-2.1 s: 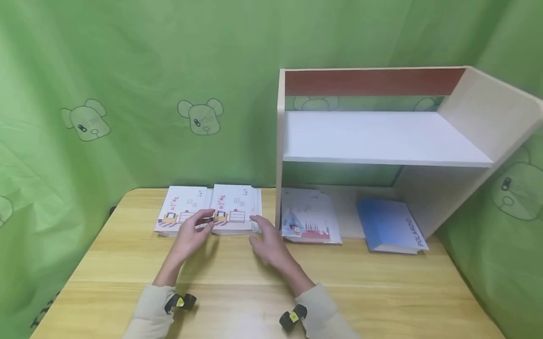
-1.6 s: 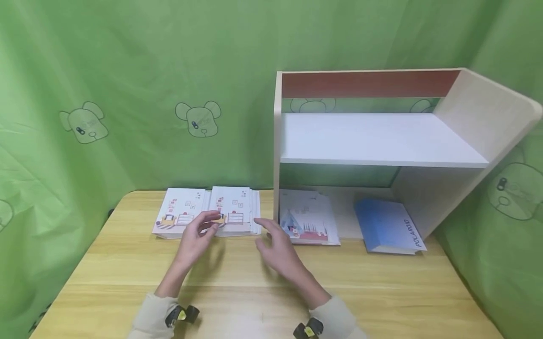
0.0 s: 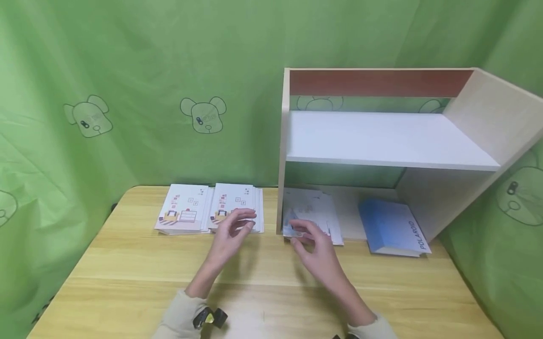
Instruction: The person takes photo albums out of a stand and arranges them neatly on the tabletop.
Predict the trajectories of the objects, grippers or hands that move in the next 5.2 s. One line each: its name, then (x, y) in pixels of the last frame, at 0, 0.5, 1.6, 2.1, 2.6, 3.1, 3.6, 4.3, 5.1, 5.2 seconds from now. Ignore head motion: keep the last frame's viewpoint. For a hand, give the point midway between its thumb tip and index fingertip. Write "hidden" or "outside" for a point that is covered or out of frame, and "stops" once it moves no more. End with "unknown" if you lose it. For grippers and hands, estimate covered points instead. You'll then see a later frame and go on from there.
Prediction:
left hand: (268, 217) (278, 218) (295, 222) (298, 226) (298, 228) (300, 229) stops
right hand: (303, 230) (316, 230) (333, 227) (337, 227) (338, 227) (344, 228) (351, 229) (350, 229) (345, 231) (344, 231)

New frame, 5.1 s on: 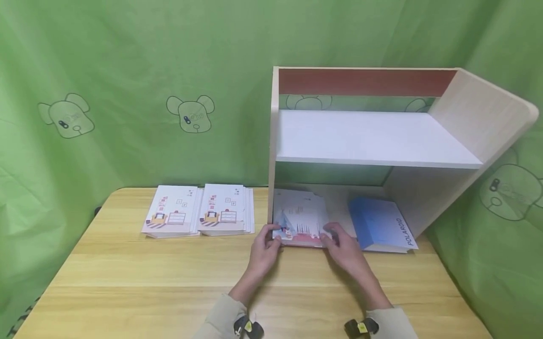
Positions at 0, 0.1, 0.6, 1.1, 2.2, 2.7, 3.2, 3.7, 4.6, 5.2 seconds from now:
white photo album with teepee illustration: (300, 218) (300, 218) (301, 219) (301, 221) (305, 228) (308, 233) (309, 236) (311, 236) (314, 233) (313, 228)
left hand: (294, 231) (293, 231) (293, 232) (293, 235) (295, 239) (297, 244) (297, 247) (298, 252) (297, 250) (294, 247)
right hand: (335, 230) (334, 230) (333, 231) (335, 230) (336, 240) (341, 246) (344, 251) (345, 256) (348, 253) (350, 250)

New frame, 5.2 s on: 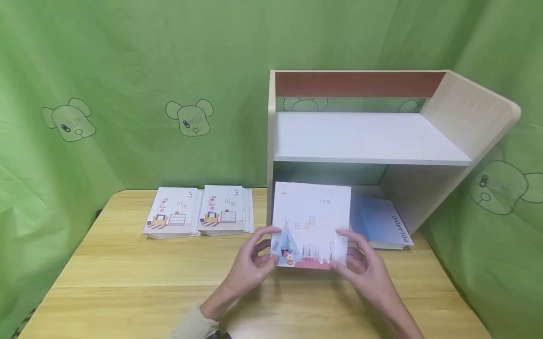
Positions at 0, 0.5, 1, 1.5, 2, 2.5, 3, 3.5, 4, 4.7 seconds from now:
white photo album with teepee illustration: (311, 225) (303, 225) (290, 224) (279, 226) (262, 225) (245, 226) (229, 228) (216, 230) (204, 233) (189, 241)
left hand: (292, 244) (284, 243) (271, 243) (259, 243) (243, 241) (227, 239) (211, 241) (200, 241) (188, 242) (173, 249)
right hand: (346, 246) (338, 245) (329, 241) (318, 241) (303, 241) (285, 241) (269, 241) (258, 242) (246, 244) (229, 250)

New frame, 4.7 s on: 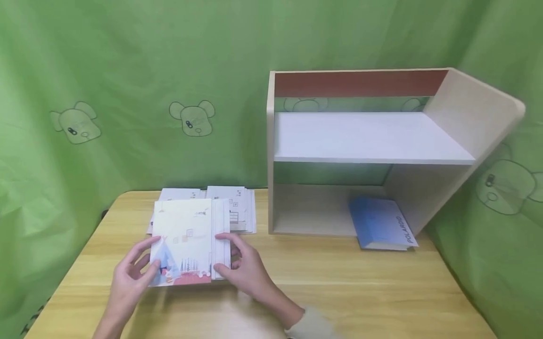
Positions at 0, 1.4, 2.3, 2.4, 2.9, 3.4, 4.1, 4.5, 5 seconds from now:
white photo album with teepee illustration: (191, 241) (167, 256) (160, 269) stops
left hand: (175, 249) (153, 258) (148, 270) (148, 270) (148, 273) (150, 272) (151, 271) stops
right hand: (230, 250) (206, 261) (198, 272) (198, 273) (197, 275) (197, 274) (198, 274) (200, 274) (203, 273)

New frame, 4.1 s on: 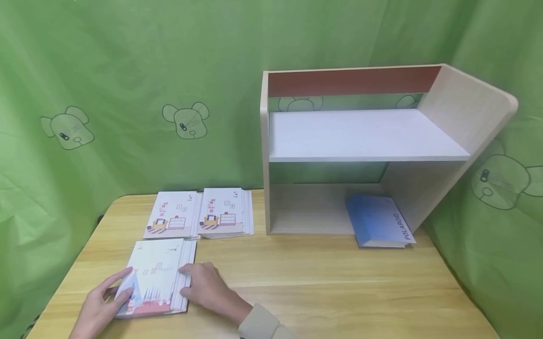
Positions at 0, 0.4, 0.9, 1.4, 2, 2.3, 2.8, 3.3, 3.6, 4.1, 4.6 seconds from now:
left hand: (148, 275) (148, 276) (150, 273) (160, 262) (187, 243) (199, 236) (219, 230) (231, 227) (241, 228) (262, 227) (282, 226)
right hand: (195, 278) (197, 278) (200, 276) (210, 264) (231, 249) (243, 246) (264, 238) (279, 234) (289, 232) (304, 231) (325, 230)

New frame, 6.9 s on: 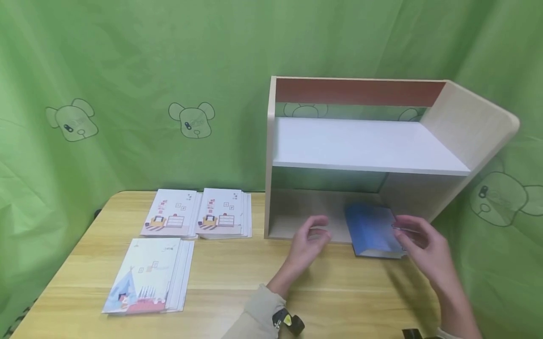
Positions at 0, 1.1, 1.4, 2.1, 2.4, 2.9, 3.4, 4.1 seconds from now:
left hand: (342, 226) (361, 233) (365, 232) (373, 237) (375, 237) (376, 237) (377, 239) (372, 243)
right hand: (407, 225) (422, 235) (422, 239) (416, 243) (412, 244) (412, 245) (411, 246) (408, 249)

